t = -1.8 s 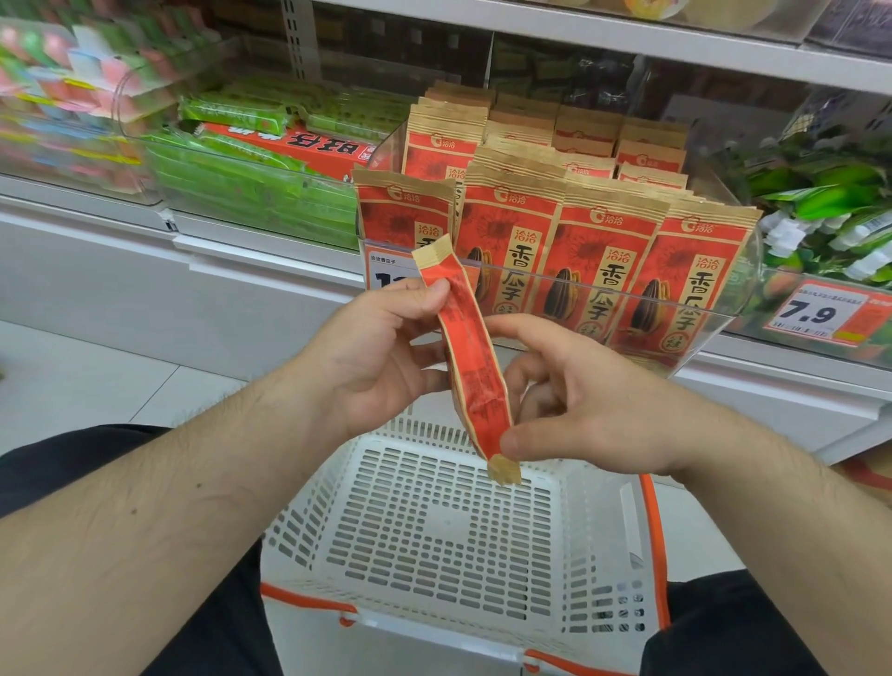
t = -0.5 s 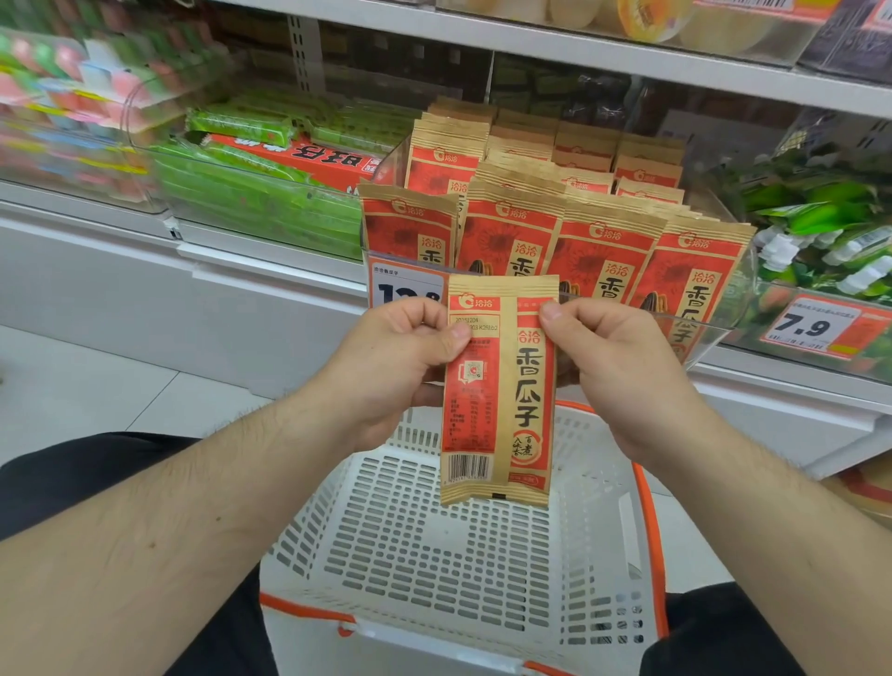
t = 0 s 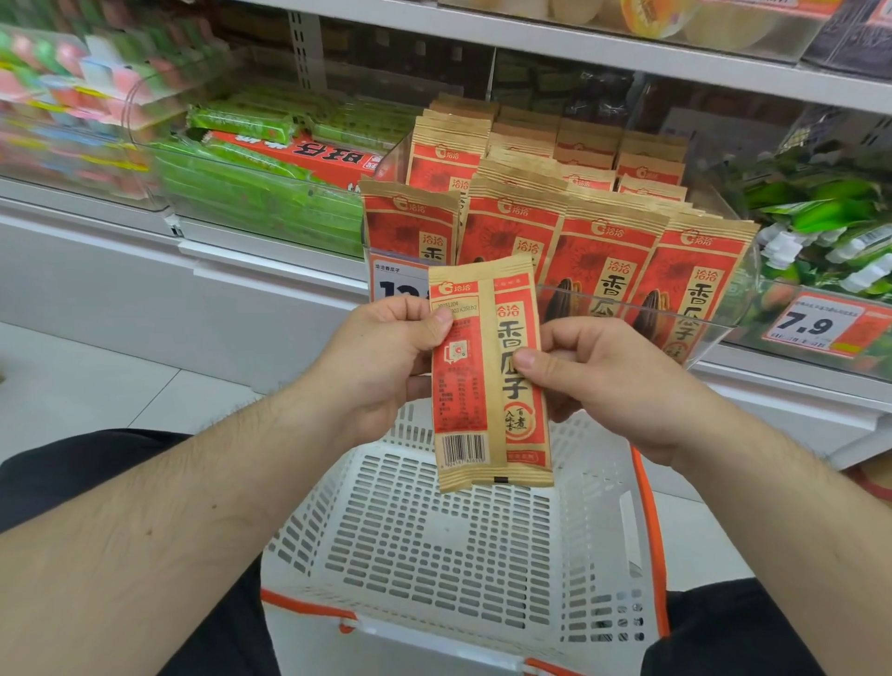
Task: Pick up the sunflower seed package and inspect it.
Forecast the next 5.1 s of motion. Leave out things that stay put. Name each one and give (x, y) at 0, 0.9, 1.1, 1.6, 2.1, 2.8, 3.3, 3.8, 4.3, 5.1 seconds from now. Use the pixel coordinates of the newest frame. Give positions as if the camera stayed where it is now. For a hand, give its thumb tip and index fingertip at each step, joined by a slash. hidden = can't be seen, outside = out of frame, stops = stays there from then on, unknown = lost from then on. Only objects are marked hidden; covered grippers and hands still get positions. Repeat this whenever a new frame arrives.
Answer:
red and tan sunflower seed packet: (489, 374) (479, 376) (477, 385) (489, 424) (495, 426) (486, 402) (484, 388) (496, 384) (479, 407) (510, 381)
left hand: (453, 314)/(450, 326) (446, 317)/(427, 326) (508, 323)/(463, 349) (526, 385)/(487, 375) (501, 370)/(504, 366) (483, 339)/(481, 345) (478, 334)/(480, 322) (502, 328)/(473, 340) (509, 377)/(451, 360) (524, 443)/(495, 395)
right hand: (513, 358)/(509, 376) (498, 466)/(486, 367) (480, 478)/(487, 378) (515, 347)/(523, 383) (506, 363)/(512, 378) (499, 434)/(476, 367) (512, 479)/(455, 337) (484, 440)/(464, 342) (471, 442)/(474, 417) (519, 350)/(515, 385)

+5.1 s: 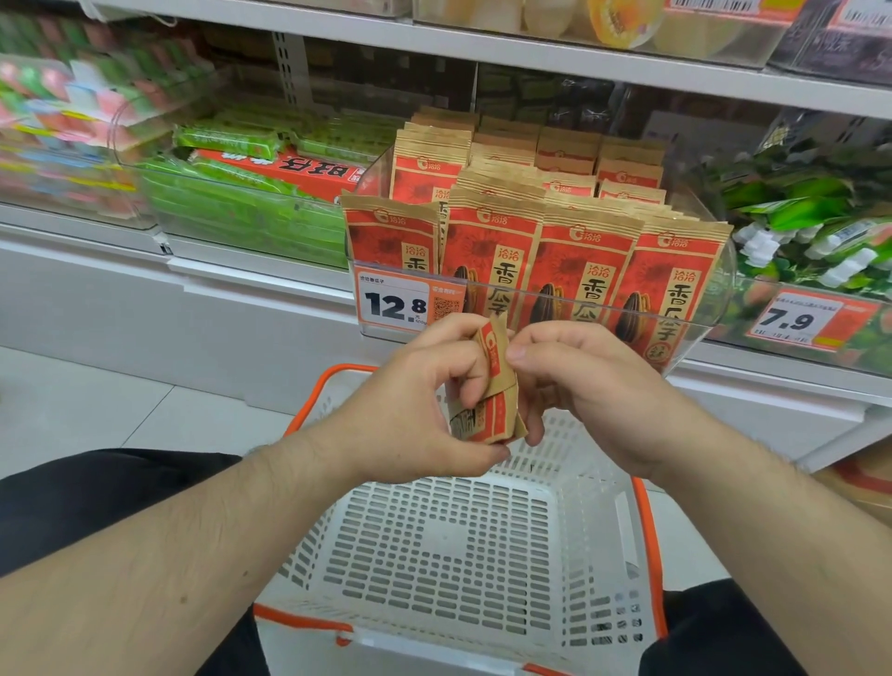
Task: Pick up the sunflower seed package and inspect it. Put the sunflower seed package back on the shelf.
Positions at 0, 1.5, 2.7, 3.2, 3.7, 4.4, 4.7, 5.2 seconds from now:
red and tan sunflower seed packet: (492, 387) (474, 398) (478, 419) (489, 314) (491, 111) (442, 91) (452, 106) (409, 188)
red and tan sunflower seed packet: (424, 185) (424, 185) (424, 185) (424, 185) (424, 185) (424, 185) (424, 185) (414, 169)
left hand: (508, 448)/(477, 402) (456, 340)/(483, 379) (457, 384)/(492, 396) (475, 279)/(486, 299) (392, 140)/(395, 182) (390, 191)/(384, 212) stops
right hand: (499, 356)/(496, 392) (486, 427)/(506, 403) (489, 415)/(524, 370) (542, 278)/(531, 283) (548, 121)/(541, 125) (490, 82)/(483, 77) (501, 95)/(496, 94) (422, 179)/(438, 178)

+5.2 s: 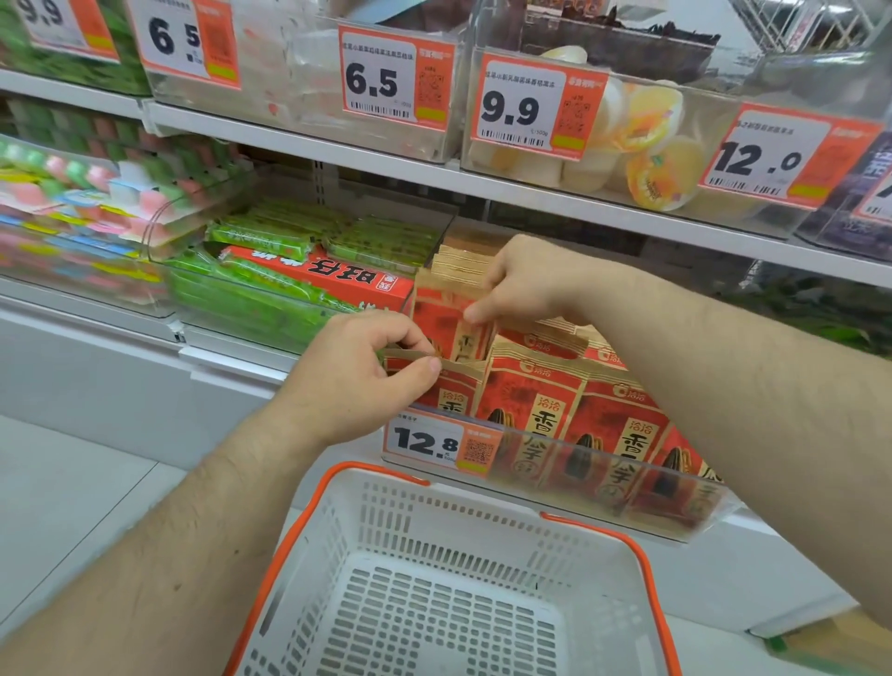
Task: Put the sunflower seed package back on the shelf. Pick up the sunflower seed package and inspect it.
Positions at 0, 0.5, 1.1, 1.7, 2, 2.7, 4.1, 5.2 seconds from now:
red and tan sunflower seed packet: (459, 321) (451, 301) (479, 256) (578, 427) (624, 544) (571, 612) (587, 599) (560, 630)
left hand: (440, 355)/(435, 365) (440, 357)/(440, 313) (441, 355)/(426, 356) (434, 331)/(449, 320) (565, 391)/(570, 411) (532, 492)/(541, 499) (550, 506)/(560, 521) (535, 528)/(507, 540)
right hand: (460, 313)/(476, 313) (450, 294)/(481, 275) (546, 193)/(538, 212) (620, 270)/(615, 285) (624, 362)/(626, 373) (587, 472)/(584, 509) (603, 599)/(584, 610) outside/(538, 614)

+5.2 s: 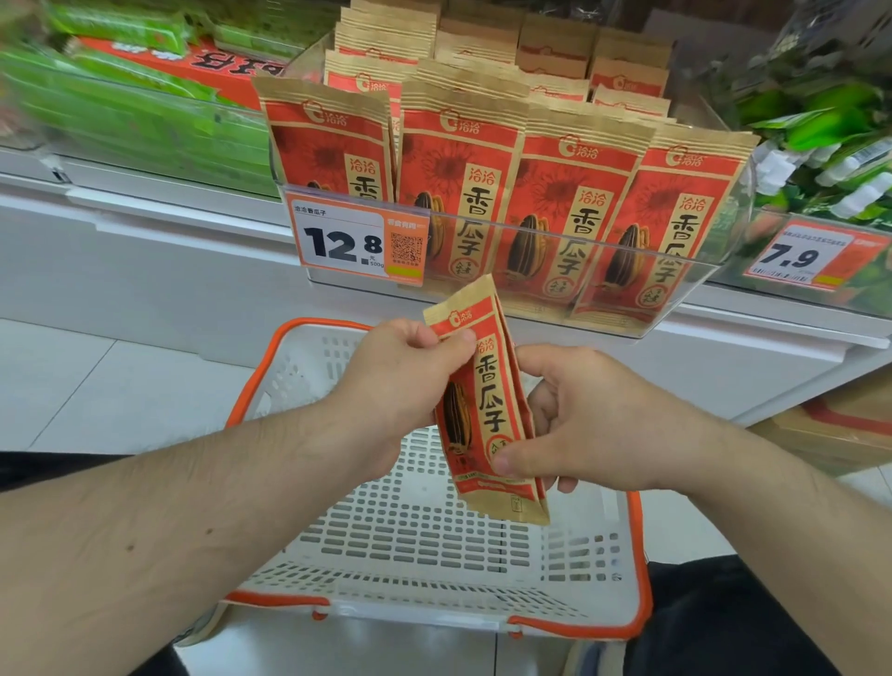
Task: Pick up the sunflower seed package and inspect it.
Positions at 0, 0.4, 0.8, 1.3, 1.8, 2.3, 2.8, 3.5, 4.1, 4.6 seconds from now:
red and tan sunflower seed packet: (485, 401) (481, 429) (488, 439) (497, 432) (490, 421) (481, 396) (472, 386) (490, 401) (491, 411) (478, 407)
left hand: (474, 326)/(443, 341) (530, 368)/(481, 369) (510, 379)/(495, 379) (504, 368)/(504, 356) (492, 356)/(489, 344) (467, 330)/(476, 337) (461, 324)/(475, 324) (465, 333)/(479, 341) (457, 343)/(466, 357) (445, 338)/(455, 343)
right hand: (489, 465)/(473, 401) (498, 346)/(495, 411) (518, 338)/(513, 380) (503, 375)/(491, 366) (493, 429)/(480, 357) (496, 480)/(439, 317) (472, 463)/(462, 321) (444, 470)/(478, 326) (536, 321)/(511, 353) (505, 359)/(496, 396)

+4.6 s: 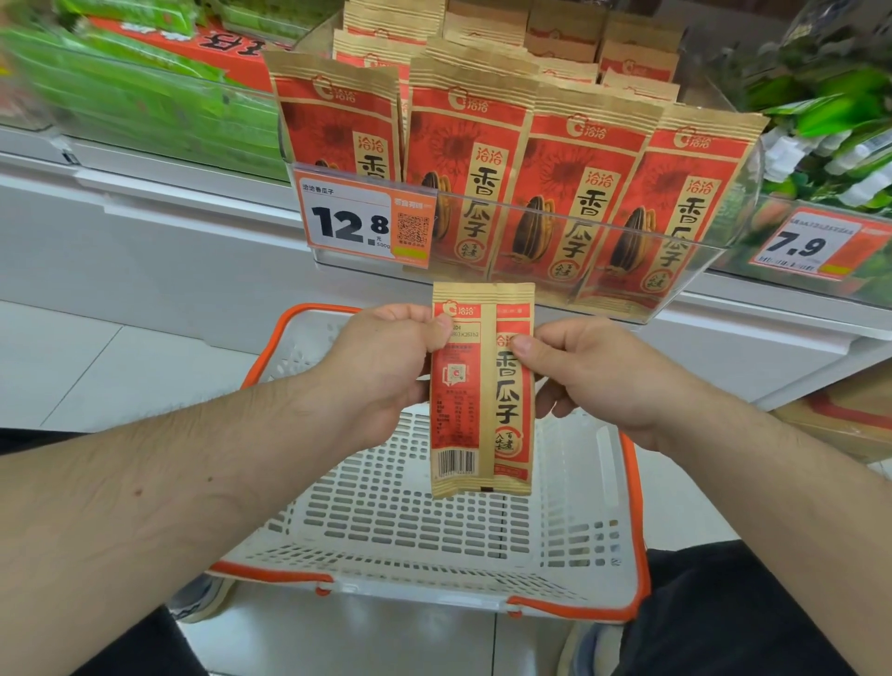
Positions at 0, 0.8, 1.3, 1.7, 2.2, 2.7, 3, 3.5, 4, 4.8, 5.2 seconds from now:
red and tan sunflower seed packet: (482, 389) (476, 384) (470, 390) (477, 395) (492, 416) (486, 411) (480, 400) (488, 402) (490, 404) (493, 380) (502, 371)
left hand: (451, 319)/(460, 325) (438, 317)/(448, 320) (441, 329)/(441, 328) (495, 320)/(484, 341) (500, 340)/(492, 348) (486, 339)/(494, 349) (474, 333)/(487, 350) (467, 333)/(476, 346) (482, 325)/(476, 347) (510, 411)/(462, 356) (518, 422)/(481, 368)
right hand: (510, 341)/(500, 378) (510, 424)/(491, 410) (500, 456)/(476, 397) (490, 465)/(472, 404) (504, 344)/(506, 379) (501, 399)/(494, 379) (499, 438)/(460, 369) (510, 473)/(443, 372) (505, 479)/(441, 361) (496, 353)/(505, 367) (509, 332)/(504, 367)

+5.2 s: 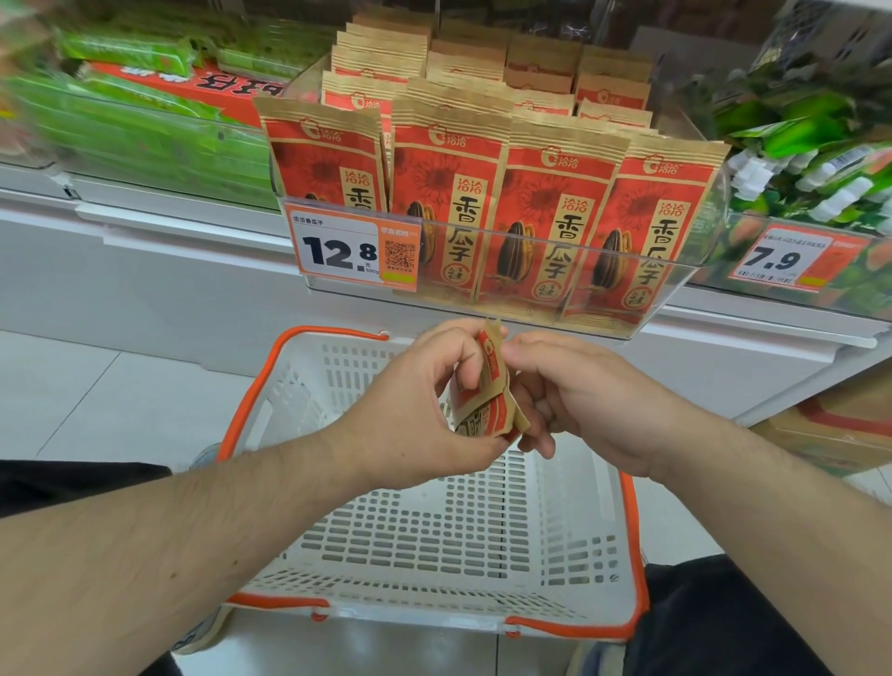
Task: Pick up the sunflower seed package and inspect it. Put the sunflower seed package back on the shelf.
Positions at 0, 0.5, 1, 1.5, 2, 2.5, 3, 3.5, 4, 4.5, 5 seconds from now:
red and tan sunflower seed packet: (488, 390) (493, 390) (487, 421) (481, 442) (476, 437) (484, 442) (486, 391) (495, 174) outside (343, 94) (336, 113)
left hand: (504, 440)/(467, 388) (508, 443)/(476, 391) (476, 359)/(469, 364) (471, 371)/(466, 408) (463, 366)/(467, 408) (449, 419)/(475, 419) (450, 386)/(473, 360) (282, 12)/(288, 3) (311, 92)/(308, 113) (304, 124)/(310, 104) (317, 118)/(300, 68)
right hand: (494, 352)/(491, 386) (492, 343)/(483, 390) (497, 469)/(489, 421) (482, 431)/(471, 428) (511, 465)/(466, 417) (491, 444)/(493, 412) (502, 370)/(496, 379) (574, 146)/(540, 167) outside (363, 74)/(367, 63) outside/(344, 63)

